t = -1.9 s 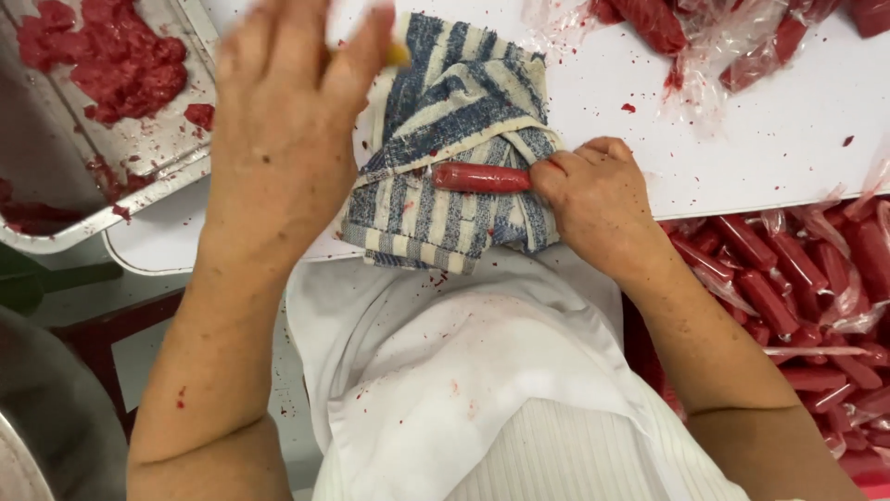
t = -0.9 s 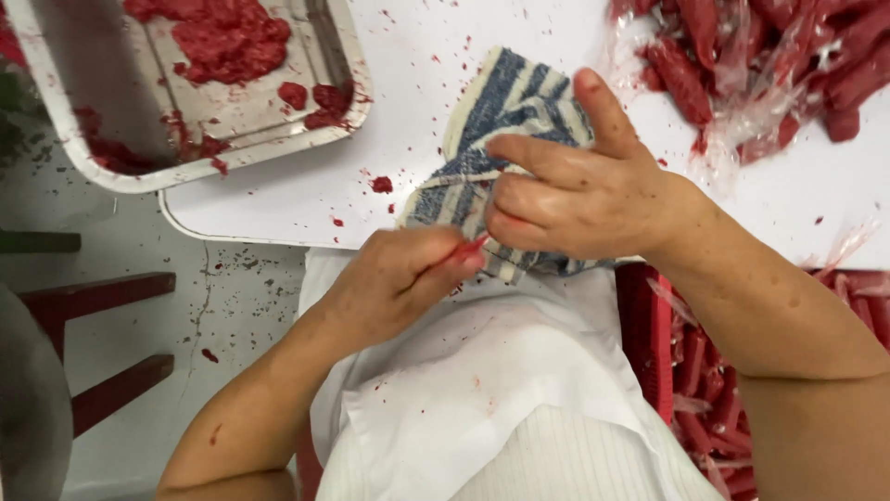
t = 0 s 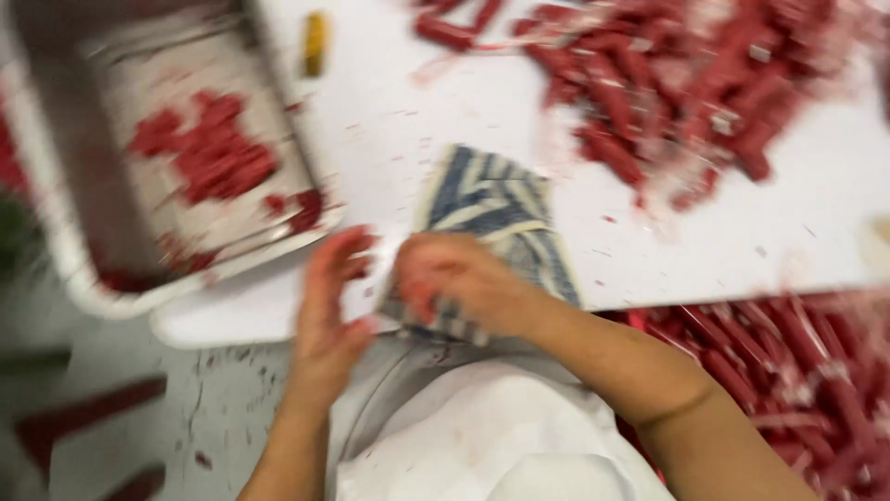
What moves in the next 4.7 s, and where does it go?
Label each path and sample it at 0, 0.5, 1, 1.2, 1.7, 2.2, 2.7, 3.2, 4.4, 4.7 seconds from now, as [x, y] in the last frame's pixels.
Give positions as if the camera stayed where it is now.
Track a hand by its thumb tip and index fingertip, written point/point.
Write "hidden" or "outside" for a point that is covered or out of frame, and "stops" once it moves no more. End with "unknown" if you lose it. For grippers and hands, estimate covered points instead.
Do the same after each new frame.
red sausage in plastic casing: [420, 295] [503, 284] [493, 280] [511, 273] [476, 268] [496, 321] [458, 266] [484, 218] [510, 250] [516, 264]
left hand: [398, 335]/[360, 241] [537, 266]/[536, 280] [557, 255]/[568, 266] [557, 271]/[549, 287] [426, 309]/[461, 333] [466, 377]/[482, 379] [511, 268]/[509, 288] [492, 261]/[498, 279] [520, 262]/[506, 223] [542, 258]/[554, 249]
right hand: [418, 281]/[419, 308] [552, 274]/[512, 278] [551, 266]/[516, 281] [565, 264]/[540, 271] [461, 312]/[456, 305] [529, 369]/[516, 374] [536, 251]/[533, 258] [539, 248]/[521, 254] [512, 257]/[545, 218] [517, 268]/[506, 228]

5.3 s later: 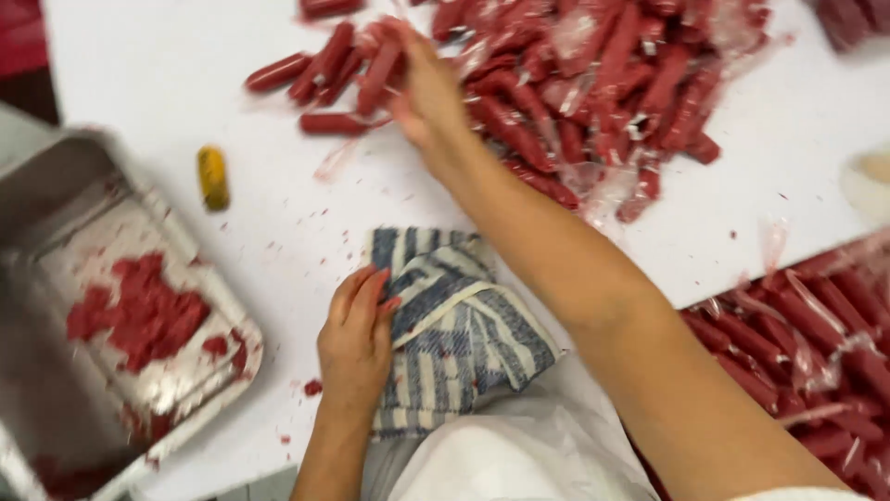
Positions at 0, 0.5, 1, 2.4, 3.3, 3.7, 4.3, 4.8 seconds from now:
red sausage in plastic casing: [380, 74] outside outside outside outside outside hidden hidden
red sausage in plastic casing: hidden hidden outside [374, 387] outside outside [356, 402] [449, 406]
left hand: [377, 303]/[381, 276] [388, 300]/[392, 282] [387, 294]/[392, 283] [398, 382]/[386, 399] outside outside [322, 466]/[338, 414] [414, 460]/[425, 417]
right hand: [391, 30]/[383, 37] [670, 33]/outside outside [407, 350]/[400, 364] [271, 494]/[264, 467] [136, 271]/[73, 289] [370, 379]/[353, 370] [466, 368]/[457, 387]

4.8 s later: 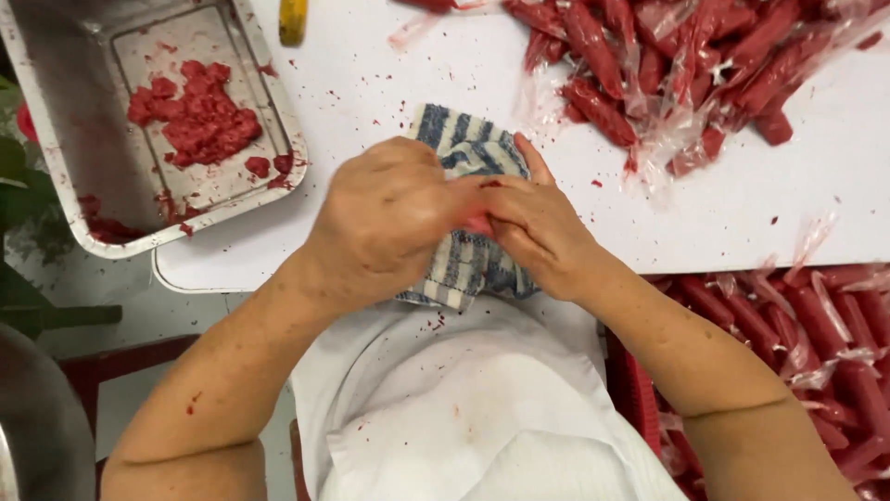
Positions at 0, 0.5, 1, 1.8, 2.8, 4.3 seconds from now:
red sausage in plastic casing: [477, 221] [460, 231] [451, 302] [463, 218] [474, 207] hidden
left hand: [449, 213]/[464, 195] [429, 301]/[433, 315] [450, 273]/[465, 279] [425, 214]/[443, 220] [481, 202]/[489, 194] [438, 147]/[445, 131]
right hand: [495, 213]/[479, 234] [439, 294]/[436, 284] [514, 277]/[511, 275] [474, 222]/[474, 229] [468, 207]/[478, 178] outside

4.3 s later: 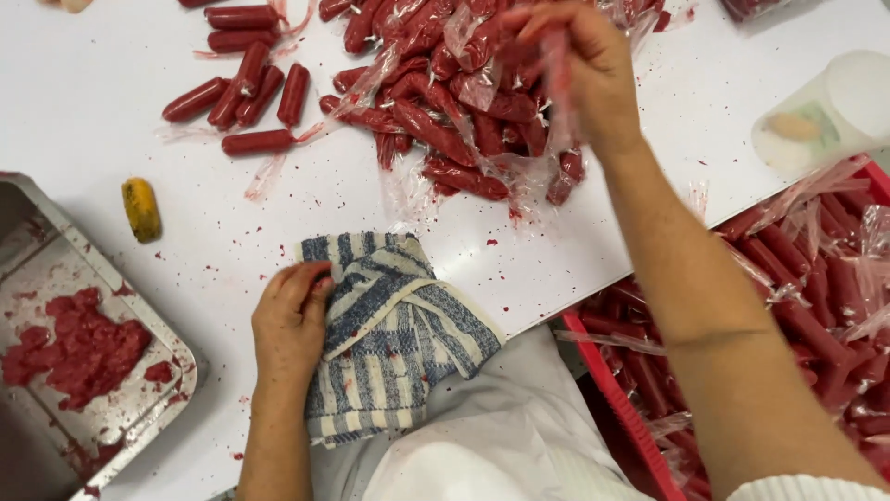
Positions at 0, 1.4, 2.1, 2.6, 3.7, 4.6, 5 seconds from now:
red sausage in plastic casing: [535, 42] [280, 440] outside outside [333, 434] [387, 472] [328, 354]
left hand: [327, 282]/[327, 263] [337, 407]/[328, 392] [300, 469]/[309, 471] outside [340, 382]/[361, 394] [380, 453]/[375, 447] [397, 325]/[411, 354]
right hand: [542, 46]/[518, 54] [365, 342]/[354, 351] [257, 467]/[279, 443] outside [399, 348]/[397, 367] [418, 465]/[423, 474] [392, 305]/[399, 308]

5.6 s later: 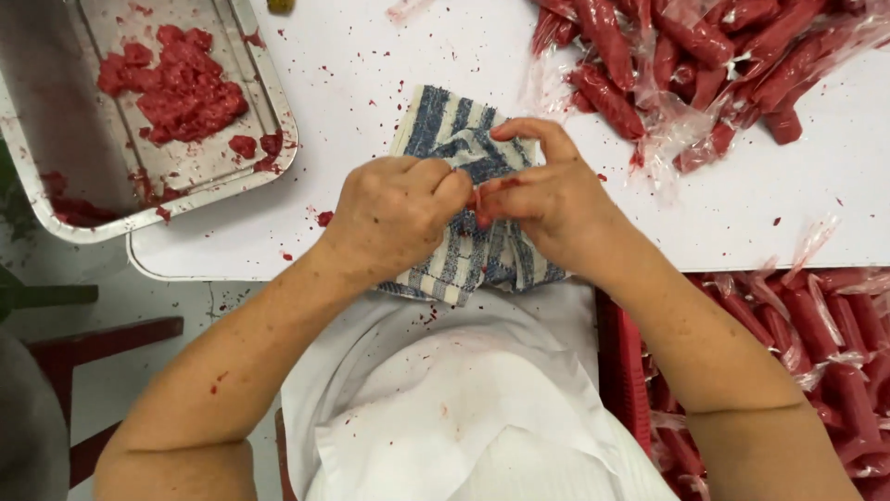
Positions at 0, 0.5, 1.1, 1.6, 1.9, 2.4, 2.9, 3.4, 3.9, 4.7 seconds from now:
red sausage in plastic casing: [476, 202] [485, 188] [477, 196] [504, 43] outside outside outside outside outside hidden
red sausage in plastic casing: hidden hidden hidden hidden hidden hidden hidden hidden [849, 13] [514, 219]
left hand: [460, 181]/[454, 192] [506, 229]/[481, 191] [496, 190]/[503, 182] [426, 120]/[433, 83] [444, 152]/[450, 110] [448, 158]/[456, 126] [431, 36]/outside outside [504, 130]/[506, 78] [501, 188]/[519, 163]
right hand: [482, 204]/[476, 214] [494, 209]/[480, 201] [474, 189]/[485, 159] outside outside [496, 71]/[466, 59] [514, 209]/[501, 197] [759, 153]/[699, 145] [824, 34]/outside [658, 117]/[608, 144]

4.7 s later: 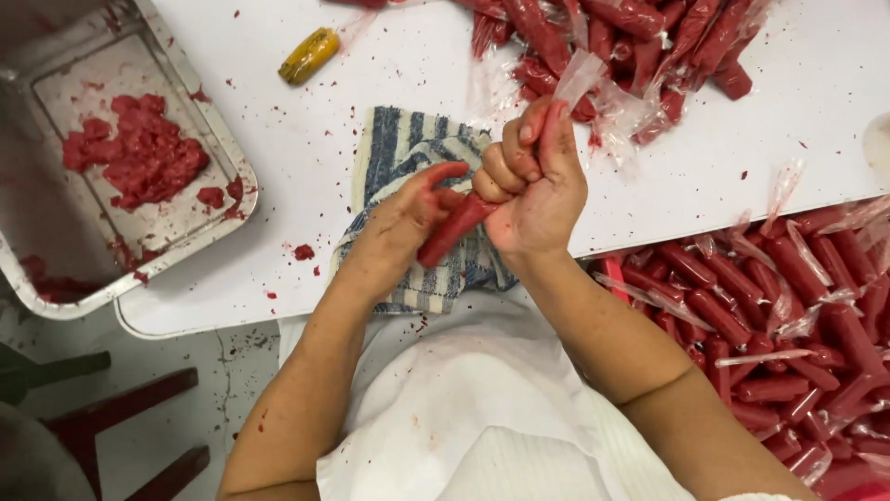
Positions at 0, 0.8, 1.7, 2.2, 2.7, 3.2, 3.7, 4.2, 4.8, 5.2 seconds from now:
red sausage in plastic casing: [462, 223] [434, 244] [444, 233] [425, 241] [424, 239] [426, 256] [415, 295] [397, 240] [403, 265] [393, 280]
left hand: [443, 197]/[463, 168] [451, 243]/[436, 261] [443, 192]/[460, 186] [438, 165]/[456, 185] [376, 280]/[395, 264] [409, 317]/[411, 331] [386, 232]/[400, 249] [389, 249]/[369, 195] [422, 270]/[405, 284] [411, 285]/[388, 300]
right hand: [571, 106]/[531, 138] [473, 218]/[447, 202] [452, 211]/[443, 238] [436, 234]/[419, 244] [410, 253]/[405, 252] [427, 305]/[412, 305] [441, 240]/[434, 240] [432, 211]/[432, 204] [444, 237]/[390, 220] [420, 251]/[423, 261]

